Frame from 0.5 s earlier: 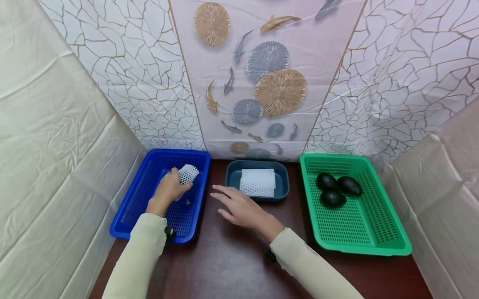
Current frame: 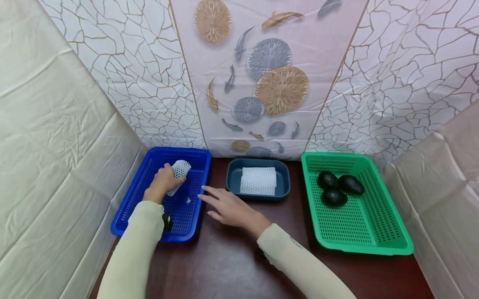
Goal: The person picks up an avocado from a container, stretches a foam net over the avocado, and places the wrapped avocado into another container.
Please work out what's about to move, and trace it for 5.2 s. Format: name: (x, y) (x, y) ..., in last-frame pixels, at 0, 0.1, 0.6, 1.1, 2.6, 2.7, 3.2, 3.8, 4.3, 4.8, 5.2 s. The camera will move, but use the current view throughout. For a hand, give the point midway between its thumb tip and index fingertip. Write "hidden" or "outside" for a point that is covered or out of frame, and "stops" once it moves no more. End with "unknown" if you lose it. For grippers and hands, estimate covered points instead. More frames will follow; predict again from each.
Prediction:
left hand: (182, 171) (180, 171) (173, 176) (172, 176) (174, 176) (174, 176) (175, 177) (173, 174) (174, 176) (179, 169) (190, 162)
right hand: (209, 204) (207, 204) (203, 209) (202, 210) (202, 211) (202, 211) (202, 211) (202, 211) (204, 210) (218, 202) (232, 194)

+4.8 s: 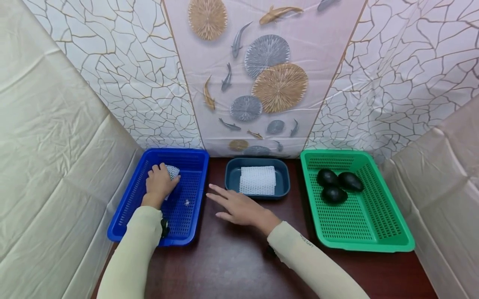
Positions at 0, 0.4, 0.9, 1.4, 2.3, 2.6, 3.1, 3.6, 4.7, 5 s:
left hand: (176, 170) (187, 163) (207, 165) (228, 170) (254, 190) (254, 194) (253, 196) (250, 195) stops
right hand: (217, 204) (232, 196) (255, 186) (278, 183) (322, 177) (329, 183) (333, 191) stops

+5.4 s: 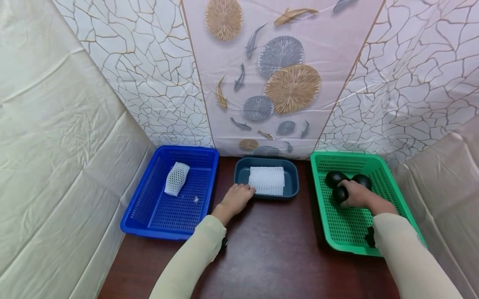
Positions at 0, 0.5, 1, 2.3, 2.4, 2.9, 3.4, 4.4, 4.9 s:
dark avocado: (341, 194) (342, 186) (337, 184) (291, 203) (288, 205) (279, 212) (277, 219) stops
right hand: (343, 194) (342, 186) (335, 184) (290, 201) (287, 203) (278, 211) stops

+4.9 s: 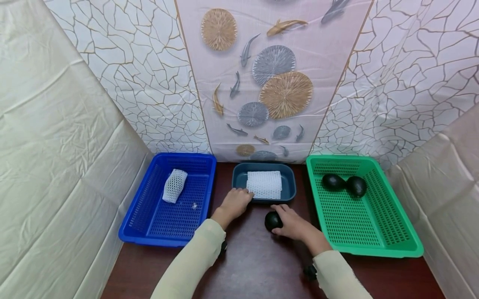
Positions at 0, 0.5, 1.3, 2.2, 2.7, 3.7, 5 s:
left hand: (254, 198) (258, 190) (263, 184) (263, 184) (260, 177) (262, 175) (270, 169)
right hand: (276, 216) (275, 206) (276, 183) (278, 181) (288, 175) (285, 177) (281, 187)

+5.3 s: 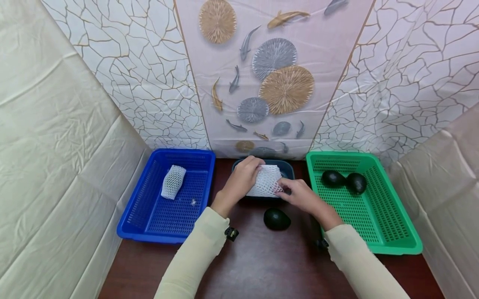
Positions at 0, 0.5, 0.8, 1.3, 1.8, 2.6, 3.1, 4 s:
left hand: (267, 166) (268, 168) (272, 171) (276, 177) (271, 173) (267, 172) (275, 177) (271, 179)
right hand: (281, 191) (281, 190) (282, 186) (282, 183) (284, 187) (287, 190) (287, 186) (288, 182)

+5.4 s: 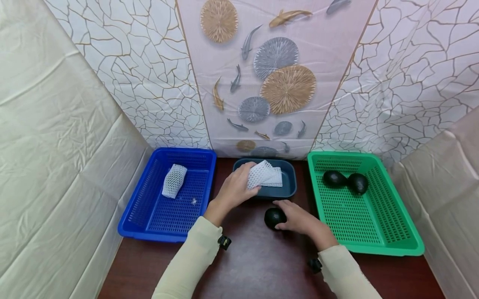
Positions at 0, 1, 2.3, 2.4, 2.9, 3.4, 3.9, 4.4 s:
dark avocado: (275, 218) (275, 217) (285, 181) (284, 181) (282, 182) (282, 183) (278, 185) (276, 188)
white foam net sleeve: (260, 174) (258, 176) (259, 180) (259, 180) (262, 182) (265, 185) (266, 187) (268, 189)
left hand: (263, 175) (261, 176) (259, 179) (260, 180) (265, 181) (268, 183) (271, 187) (273, 188)
right hand: (279, 213) (279, 214) (288, 179) (287, 178) (283, 181) (282, 182) stops

